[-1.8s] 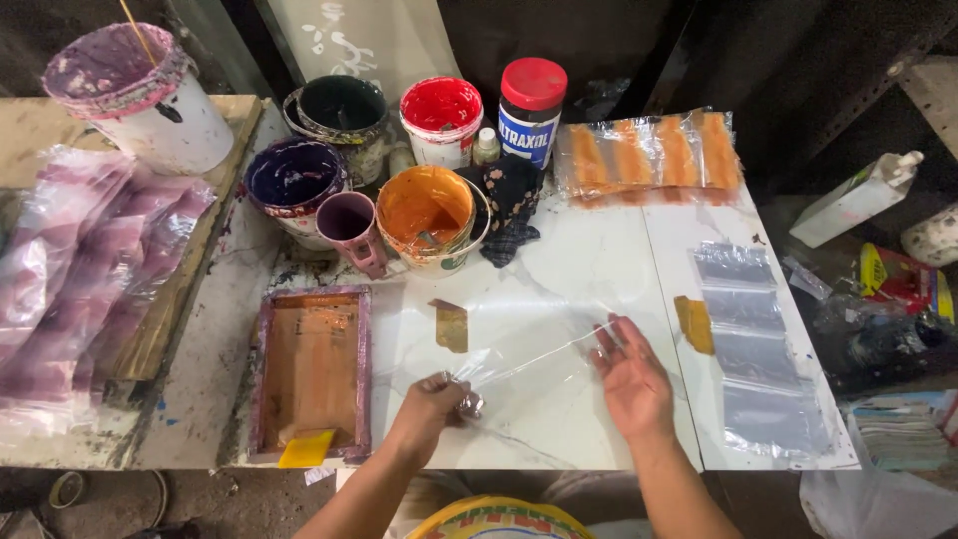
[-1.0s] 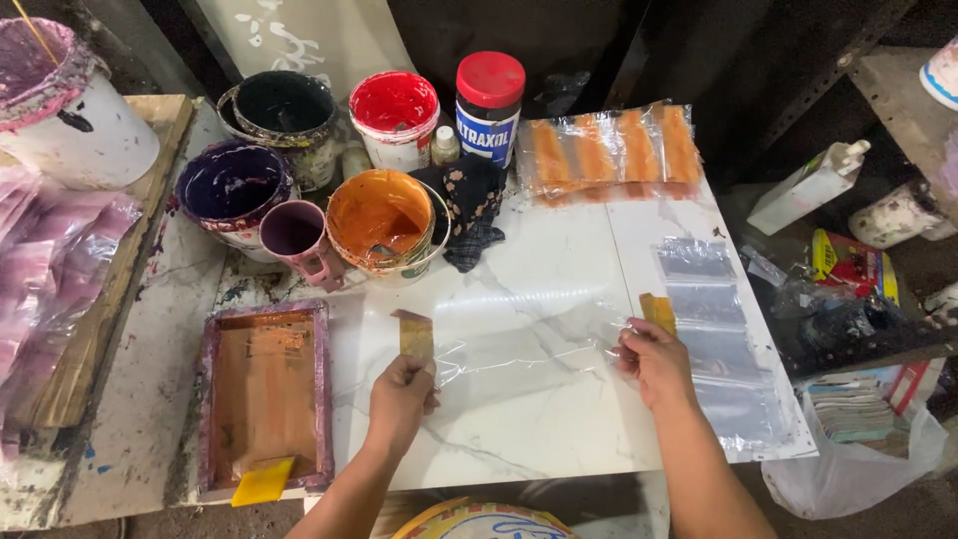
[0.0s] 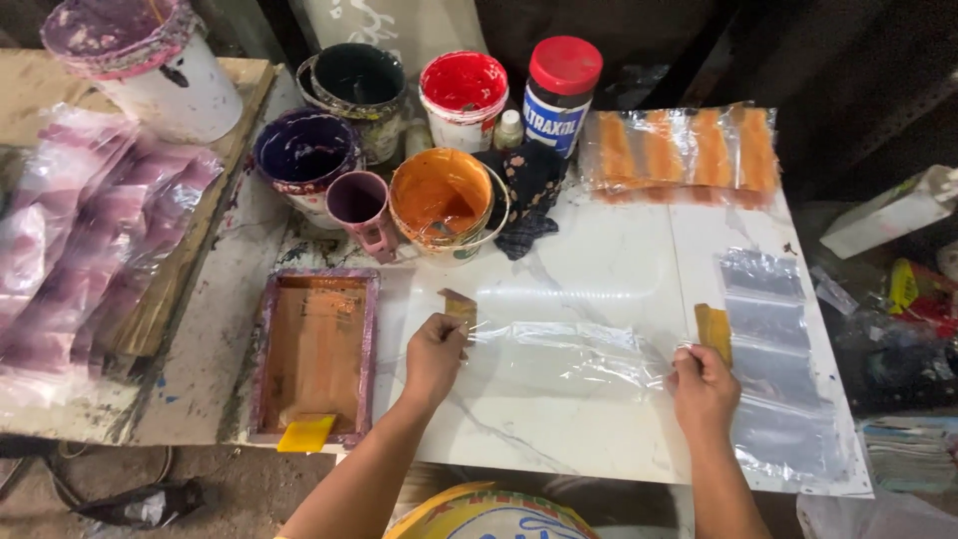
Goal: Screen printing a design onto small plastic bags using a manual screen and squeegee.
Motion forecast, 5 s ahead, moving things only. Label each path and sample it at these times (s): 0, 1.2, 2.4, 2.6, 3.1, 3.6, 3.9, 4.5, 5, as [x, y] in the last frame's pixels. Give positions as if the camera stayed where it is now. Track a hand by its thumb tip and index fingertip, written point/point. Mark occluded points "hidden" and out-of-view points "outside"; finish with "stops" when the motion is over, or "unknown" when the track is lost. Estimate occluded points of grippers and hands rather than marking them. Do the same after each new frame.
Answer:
left hand: [461, 331]/[462, 327] [452, 325]/[458, 329] [463, 321]/[457, 314] [472, 322]/[462, 322] [455, 332]/[460, 330] [460, 339]/[461, 336] [458, 337]/[463, 337] [457, 345]/[460, 343] [461, 356]/[457, 342]
right hand: [683, 353]/[679, 356] [661, 318]/[663, 345] [681, 329]/[672, 335] [676, 337]/[669, 347] [672, 339]/[669, 353] [675, 347]/[670, 361] [675, 345]/[667, 360] [676, 360]/[675, 364] [674, 376]/[686, 358]

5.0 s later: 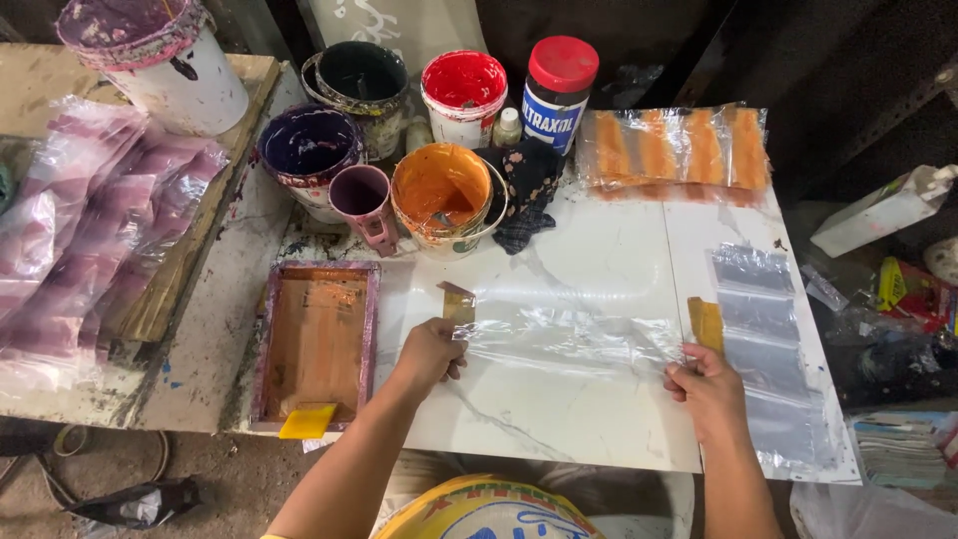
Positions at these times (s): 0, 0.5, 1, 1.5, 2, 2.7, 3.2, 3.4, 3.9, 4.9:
clear plastic bag strip: [569, 338] [567, 343] [566, 346] [562, 346] [543, 353] [538, 351] [534, 348] stops
left hand: [461, 347]/[457, 334] [460, 346]/[453, 333] [455, 350]/[449, 328] [456, 355]/[451, 334] [421, 364]/[419, 333] [435, 323]/[418, 309] [428, 328]/[416, 310] [425, 327]/[410, 309] [437, 332]/[410, 310] [419, 360]/[400, 332]
right hand: [669, 368]/[680, 351] [675, 365]/[688, 345] [673, 384]/[688, 351] [670, 370]/[690, 345] [643, 377]/[659, 346] [642, 356]/[657, 335] [638, 338]/[647, 314] [637, 339]/[646, 316] [634, 336]/[651, 315] [638, 376]/[652, 348]

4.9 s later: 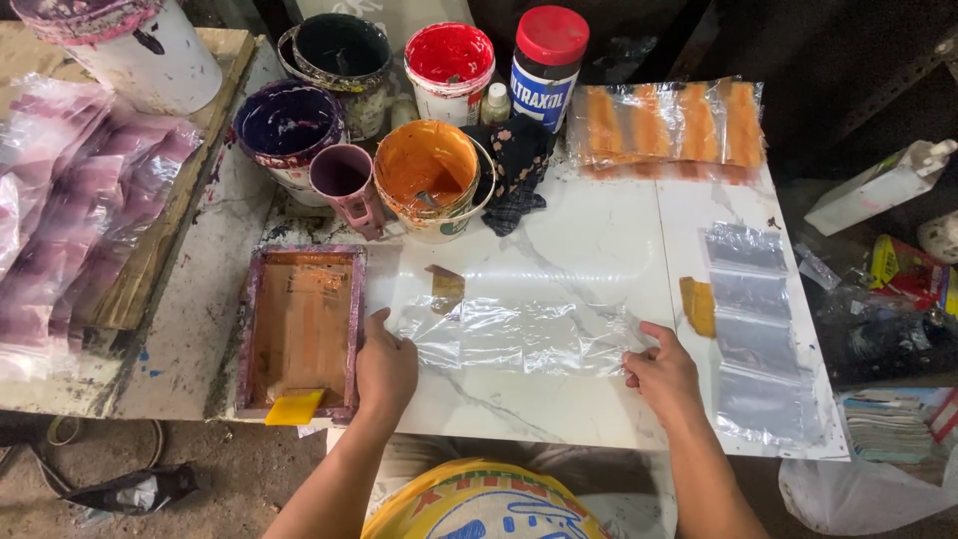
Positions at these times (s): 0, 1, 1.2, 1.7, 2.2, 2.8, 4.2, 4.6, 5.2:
left hand: [407, 345]/[387, 317] [505, 352]/[483, 308] [506, 353]/[480, 311] [461, 343]/[443, 309] [424, 310]/[427, 304] [418, 306]/[417, 304] [414, 288]/[412, 298] [412, 287]/[411, 298] [539, 365]/[524, 314]
right hand: [628, 358]/[642, 330] [600, 358]/[619, 321] [589, 352]/[613, 323] [601, 348]/[616, 316] [607, 310]/[611, 307] [614, 315]/[621, 308] [619, 311]/[626, 295] [624, 310]/[632, 292] [582, 329]/[596, 291]

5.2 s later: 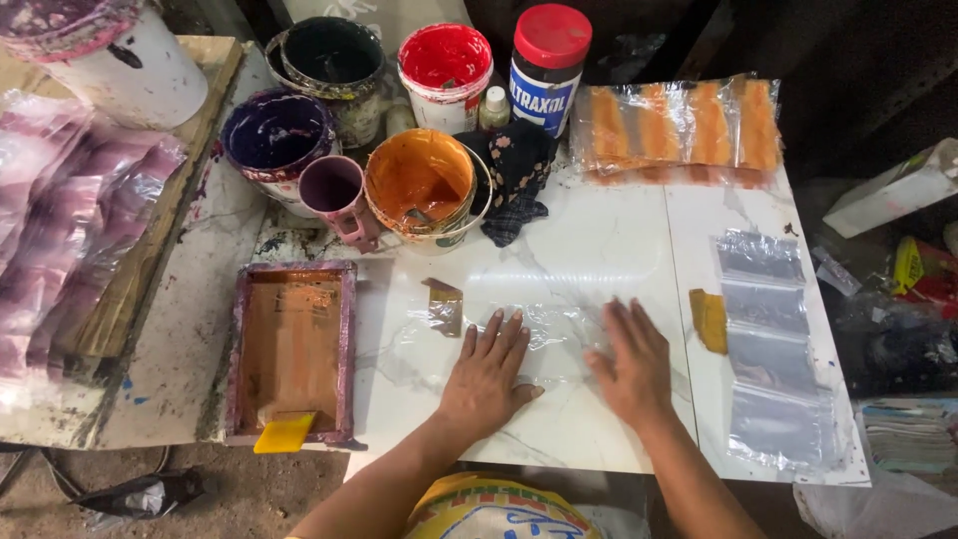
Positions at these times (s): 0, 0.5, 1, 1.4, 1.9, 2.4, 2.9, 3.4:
left hand: [540, 388]/[525, 333] [505, 352]/[479, 297] [469, 344]/[425, 302] [480, 394]/[461, 346] [471, 392]/[437, 333] [465, 385]/[441, 333] [479, 384]/[458, 344] [480, 386]/[463, 344]
right hand: [586, 349]/[601, 308] [574, 360]/[607, 306] [594, 366]/[638, 320] [592, 393]/[609, 353] [602, 395]/[625, 358] [601, 394]/[622, 357] [600, 393]/[615, 362] [598, 392]/[611, 362]

